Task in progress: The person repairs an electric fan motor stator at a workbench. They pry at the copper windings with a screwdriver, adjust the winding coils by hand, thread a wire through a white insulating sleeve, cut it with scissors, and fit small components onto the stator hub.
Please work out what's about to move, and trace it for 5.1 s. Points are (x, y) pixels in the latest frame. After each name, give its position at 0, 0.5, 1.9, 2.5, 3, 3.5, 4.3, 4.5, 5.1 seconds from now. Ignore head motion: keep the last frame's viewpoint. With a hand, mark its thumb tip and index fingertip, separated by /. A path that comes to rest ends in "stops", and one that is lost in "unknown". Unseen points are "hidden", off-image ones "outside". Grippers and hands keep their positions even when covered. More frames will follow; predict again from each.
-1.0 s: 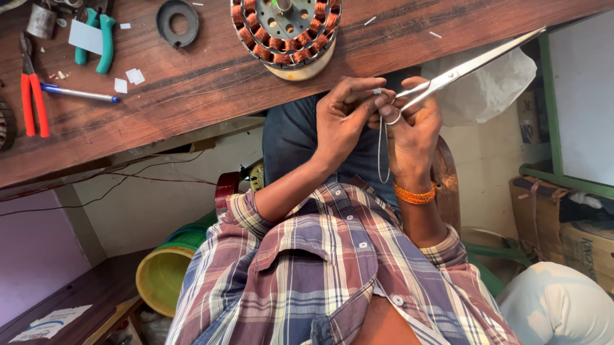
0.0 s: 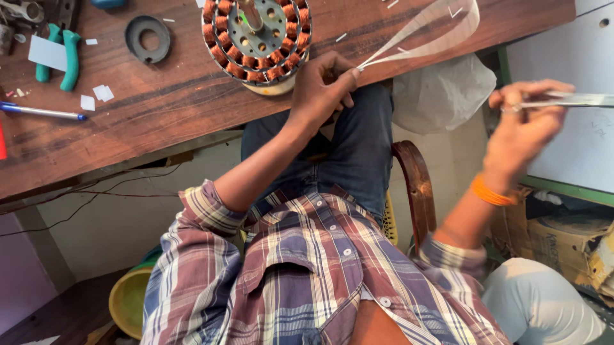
steel scissors: (570, 100) (368, 86) (380, 6) stops
fan stator with copper windings: (256, 31) (256, 31) (256, 31) (260, 27) (258, 49) (255, 51) (260, 47) (260, 41) (267, 37)
long white insulating strip: (427, 34) (407, 22) outside stops
small white insulation piece: hidden hidden (315, 138) (223, 44) (247, 124) (242, 127) (265, 8) (262, 17) (257, 28)
left hand: (359, 71)/(354, 75) (351, 56)/(345, 66) (304, 140)/(311, 138) (220, 50)/(226, 62) (242, 124)/(248, 127) (238, 128)/(249, 119) (257, 11)/outside (255, 20)/(250, 7) (246, 31)/(244, 19)
right hand: (499, 90)/(510, 93) (379, 151)/(359, 124) (411, 39)/(418, 12) (355, 34)/(342, 9) outside (308, 8)/outside (311, 7)/(311, 9) (300, 15)/(303, 13) (281, 29)/(286, 27)

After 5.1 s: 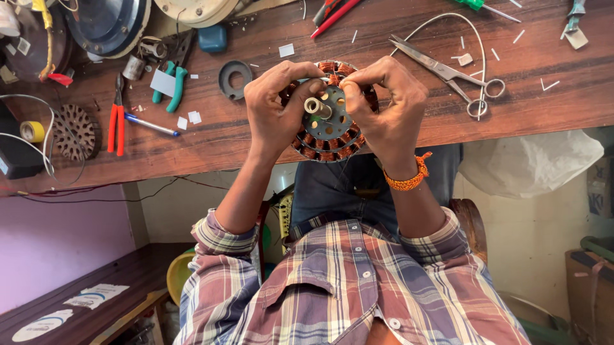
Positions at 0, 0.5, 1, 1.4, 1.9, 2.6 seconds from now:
fan stator with copper windings: (326, 112) (329, 112) (335, 110) (338, 108) stops
small white insulation piece: (328, 80) (332, 80) (348, 77) (356, 78) (360, 71) (365, 61)
left hand: (318, 81)/(318, 71) (323, 81)/(324, 71) (333, 82)/(336, 67) (339, 83)/(343, 70) (350, 84)/(347, 73) (339, 64)/(337, 38)
right hand: (350, 83)/(355, 82) (345, 81)/(352, 79) (357, 82)/(363, 72) (364, 86)/(369, 74) (365, 80)/(371, 69) (375, 63)/(386, 64)

